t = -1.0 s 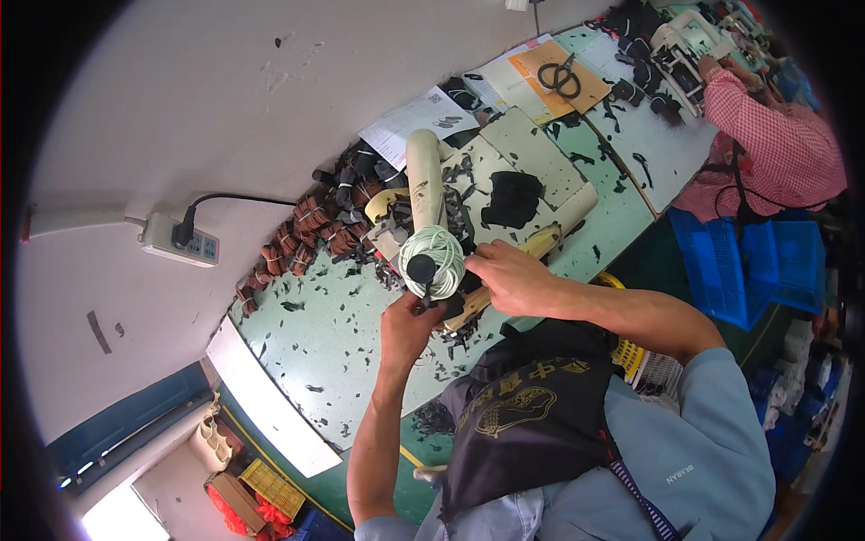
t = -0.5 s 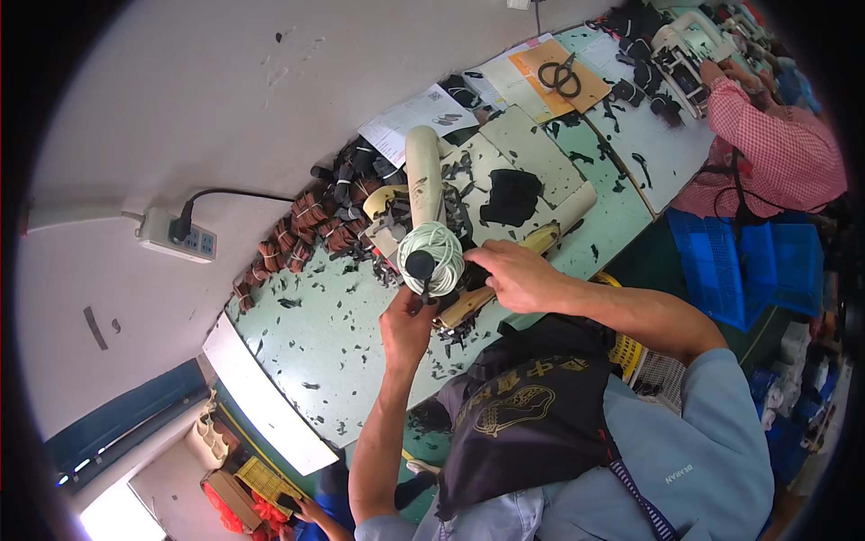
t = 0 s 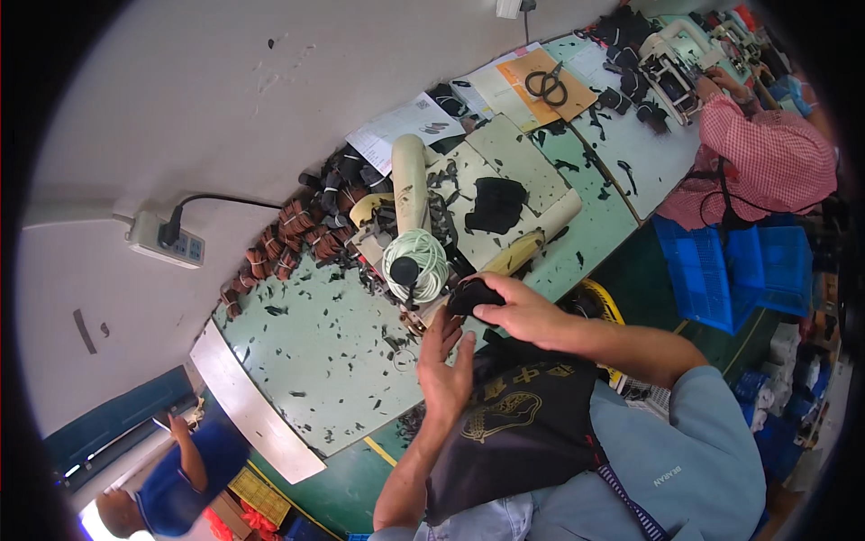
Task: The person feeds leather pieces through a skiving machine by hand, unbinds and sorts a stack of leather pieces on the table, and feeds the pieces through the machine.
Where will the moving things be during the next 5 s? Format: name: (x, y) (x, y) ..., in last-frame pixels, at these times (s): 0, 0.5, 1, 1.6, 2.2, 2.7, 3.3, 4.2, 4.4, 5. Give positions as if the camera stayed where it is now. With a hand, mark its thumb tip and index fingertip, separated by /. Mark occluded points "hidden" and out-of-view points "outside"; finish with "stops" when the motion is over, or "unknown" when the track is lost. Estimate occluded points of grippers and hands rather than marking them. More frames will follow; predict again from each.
small stack of black leather pieces: (473, 298) (413, 322) (420, 322) (430, 322) (430, 324) (432, 323) (437, 318) (431, 323) (441, 317) (436, 310)
left hand: (470, 335)/(440, 309) (394, 342)/(374, 329) (394, 326)/(400, 320) (424, 308)/(424, 322) (428, 308)/(424, 317) (430, 308)/(423, 317) (432, 302)/(424, 307) (431, 310)/(424, 320) (432, 299)/(429, 302) (430, 302)/(427, 297)
right hand: (476, 314)/(462, 291) (418, 333)/(411, 340) (429, 315)/(423, 313) (470, 290)/(466, 273) (473, 289)/(470, 284) (477, 284)/(471, 276) (474, 287)/(467, 281) stops

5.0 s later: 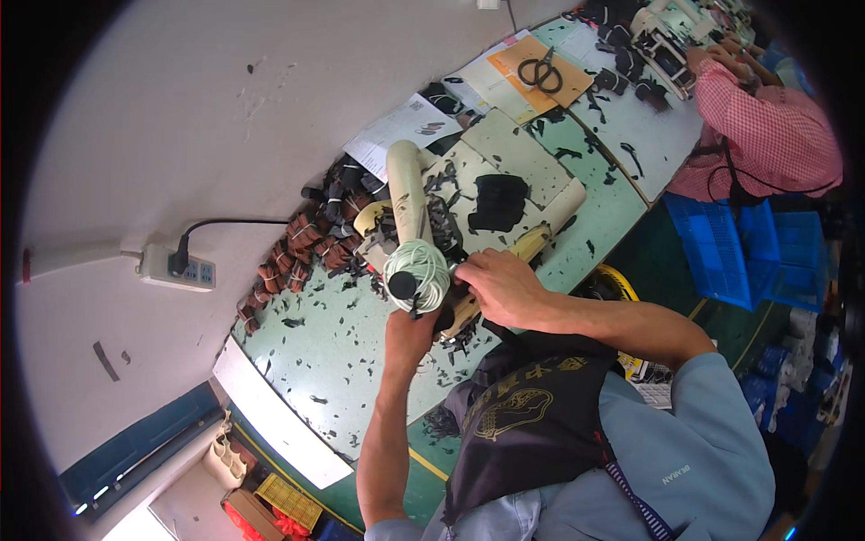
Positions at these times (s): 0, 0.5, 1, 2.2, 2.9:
small stack of black leather pieces: (445, 314) (447, 317) (451, 316) (452, 299) (460, 287)

